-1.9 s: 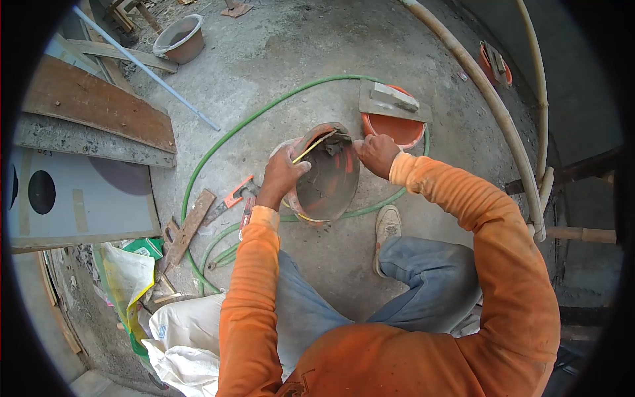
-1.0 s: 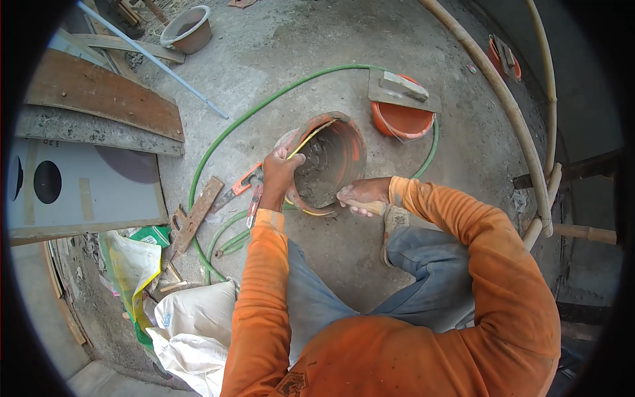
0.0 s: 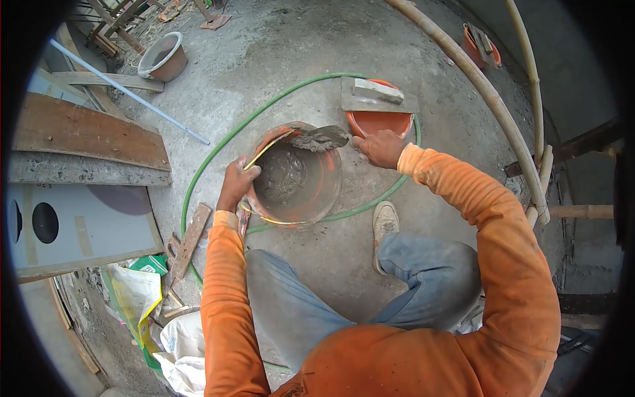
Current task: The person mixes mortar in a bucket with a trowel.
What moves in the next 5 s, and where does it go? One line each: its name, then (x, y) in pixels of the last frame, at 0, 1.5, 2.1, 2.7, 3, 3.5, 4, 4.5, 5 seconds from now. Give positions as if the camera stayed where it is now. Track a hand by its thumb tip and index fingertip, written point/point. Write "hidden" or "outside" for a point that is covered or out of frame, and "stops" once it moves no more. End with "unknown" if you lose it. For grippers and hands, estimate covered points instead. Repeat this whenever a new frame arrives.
mortar-stained orange bucket with yellow handle: (294, 175) (292, 176) (293, 177) (295, 168) (303, 166) (314, 171) (299, 168) stops
pointed trowel with wooden handle: (339, 138) (321, 135) (325, 137) (321, 141) (324, 139) (332, 152) (329, 163) (303, 152) (325, 159)
left hand: (257, 170)/(256, 162) (256, 167)/(256, 158) (256, 169)/(256, 158) (267, 154)/(264, 151) (279, 148)/(275, 146) (300, 152)/(292, 146) (269, 159)/(258, 147) (276, 164)/(262, 146) (274, 158)/(271, 145)
right hand: (364, 159)/(363, 147) (357, 125)/(350, 126) (365, 125)/(352, 126) (353, 149)/(348, 144) (348, 151)/(347, 145) (345, 170)/(345, 164) (338, 188)/(345, 192) (316, 180)/(316, 177) (320, 163)/(328, 173)

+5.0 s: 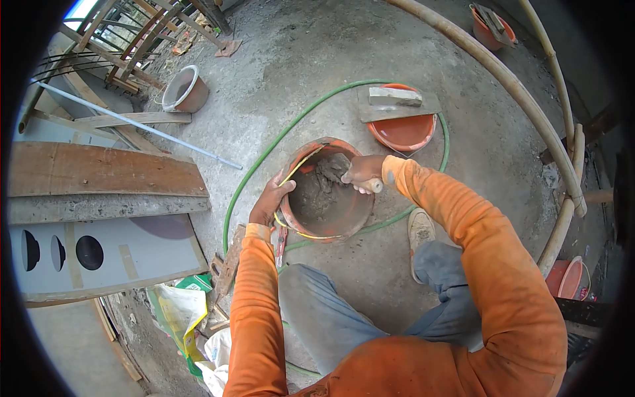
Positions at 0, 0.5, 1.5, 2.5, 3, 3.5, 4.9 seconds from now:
mortar-stained orange bucket with yellow handle: (325, 190) (320, 187) (317, 182) (326, 178) (328, 182) (336, 180) (325, 190)
pointed trowel with wooden handle: (347, 177) (333, 182) (311, 159) (324, 151) (323, 175) (322, 182) (327, 187)
left hand: (295, 183)/(294, 168) (287, 175)/(281, 171) (274, 175)/(269, 178) (295, 154)/(285, 155) (302, 154)/(292, 151) (313, 145)/(308, 146) (288, 168)/(287, 173)
right hand: (343, 182)/(352, 190) (350, 201)/(350, 197) (329, 181)/(333, 181) (343, 173)/(342, 169) (344, 186)/(344, 184) (331, 209)/(329, 201) (353, 195)/(350, 192)

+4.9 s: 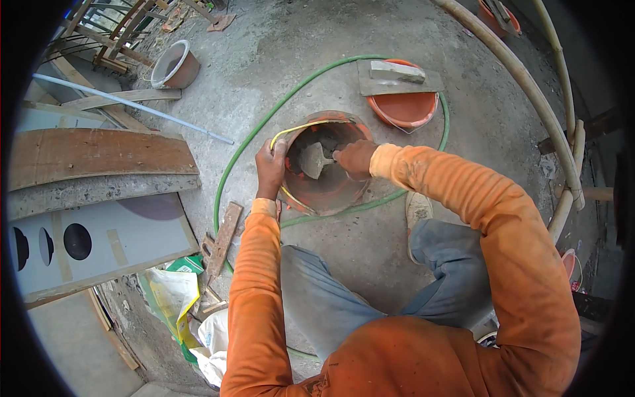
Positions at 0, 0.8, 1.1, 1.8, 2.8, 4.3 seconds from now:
pointed trowel with wooden handle: (325, 161) (337, 139) (337, 163) (338, 142) (345, 131) (341, 162)
left hand: (285, 140)/(283, 146) (274, 137)/(274, 143) (284, 137)/(281, 144) (284, 134)/(281, 139) (292, 126)/(288, 132) (297, 129)/(290, 136)
right hand: (352, 170)/(349, 166) (347, 153)/(353, 149) (350, 176)/(353, 172) (352, 159)/(356, 156) (357, 146)/(357, 145) (359, 169)/(358, 166)

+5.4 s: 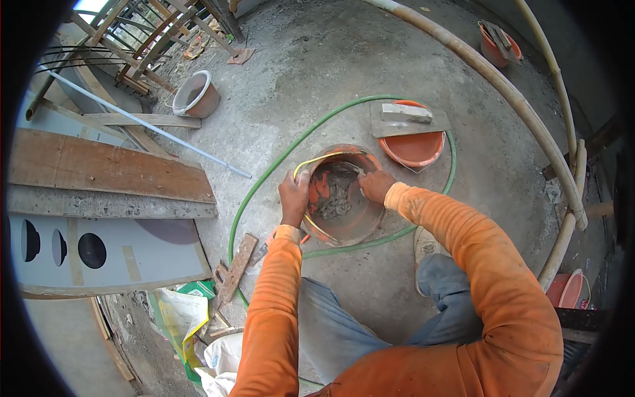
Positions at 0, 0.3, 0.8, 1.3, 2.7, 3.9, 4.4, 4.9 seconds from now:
pointed trowel with wooden handle: (356, 172) (355, 174) (358, 180) (356, 161) (358, 197) (363, 182) (360, 199) (364, 170)
left hand: (305, 173)/(301, 179) (304, 173)/(302, 180) (298, 172)/(294, 176) (309, 165)/(302, 169) (312, 177)/(303, 181) (329, 174)/(320, 176) (318, 177)/(309, 180) (317, 177)/(308, 182)
right hand: (365, 191)/(366, 187) (363, 195)/(364, 192) (368, 196)/(372, 194) (366, 181)/(367, 178) (373, 210)/(372, 204) (375, 202)/(376, 197) (373, 207)/(372, 204) (375, 194)/(374, 192)

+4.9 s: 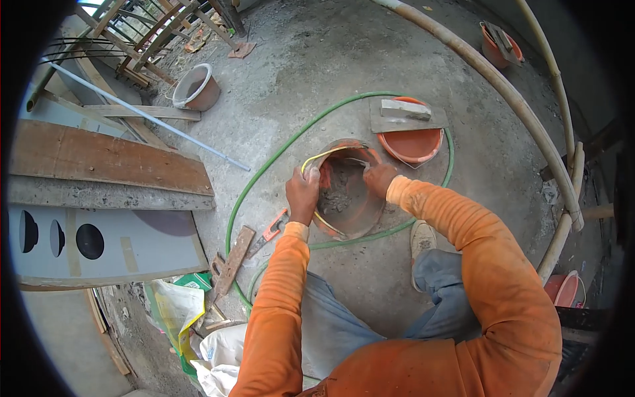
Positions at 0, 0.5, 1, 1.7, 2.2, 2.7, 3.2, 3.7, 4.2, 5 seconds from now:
mortar-stained orange bucket with yellow handle: (344, 189) (351, 187) (342, 194) (338, 206) (334, 205) (343, 193) (344, 192) (348, 192) (337, 182) (330, 184)
pointed trowel with wooden handle: (362, 164) (361, 167) (358, 191) (369, 221) (345, 226) (353, 163) (353, 191) (356, 185) (315, 165) (315, 165)
left hand: (316, 170)/(307, 174) (324, 166)/(316, 171) (305, 190)/(300, 200) (296, 208)/(293, 215) (287, 206)/(286, 215) (307, 183)/(300, 192) (307, 183)/(302, 193) (313, 185)/(307, 191) (290, 201)/(302, 193) (265, 248)/(267, 245)
right hand: (373, 188)/(372, 186) (370, 186)/(371, 183) (371, 213)/(375, 209) (364, 226)/(375, 232) (345, 231)/(352, 235) (365, 184)/(366, 183) (370, 201)/(370, 198) (370, 201)/(373, 192) (392, 132)/(398, 130) (408, 117)/(406, 102)

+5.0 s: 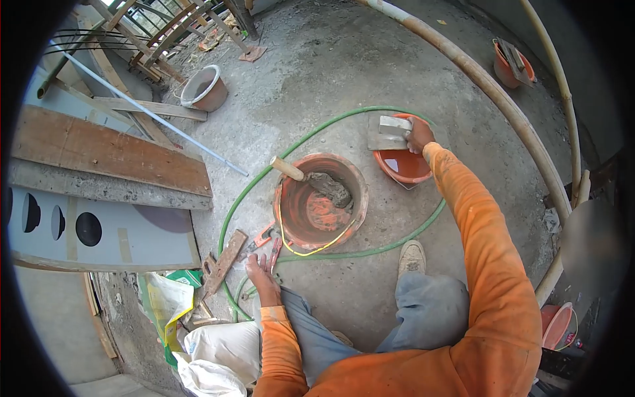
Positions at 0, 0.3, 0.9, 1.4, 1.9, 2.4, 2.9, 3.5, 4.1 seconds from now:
pointed trowel with wooden handle: (308, 179) (308, 179) (308, 179) (306, 179) (305, 191) (287, 186) (283, 192) (274, 190) (277, 192)
flat rectangular plastering float: (397, 131) (375, 126) (324, 223) (335, 222) stops
small orange water bucket: (405, 159) (405, 159) (405, 159) (405, 159) (408, 149) (406, 146) (389, 137) (349, 132) (346, 127)
left hand: (250, 255)/(254, 252) (236, 262)/(238, 259) (272, 180)/(254, 168) (285, 168)/(276, 161) (295, 188)/(281, 186) (273, 182)/(260, 184) (275, 185)/(263, 186) stops
right hand: (406, 135)/(405, 120) (391, 126)/(389, 113) (333, 224)/(327, 212) (391, 174)/(396, 171) (425, 165)/(419, 171) (420, 170)/(418, 166) (422, 154)/(418, 147) (388, 135)/(384, 129) (382, 126)/(381, 121)

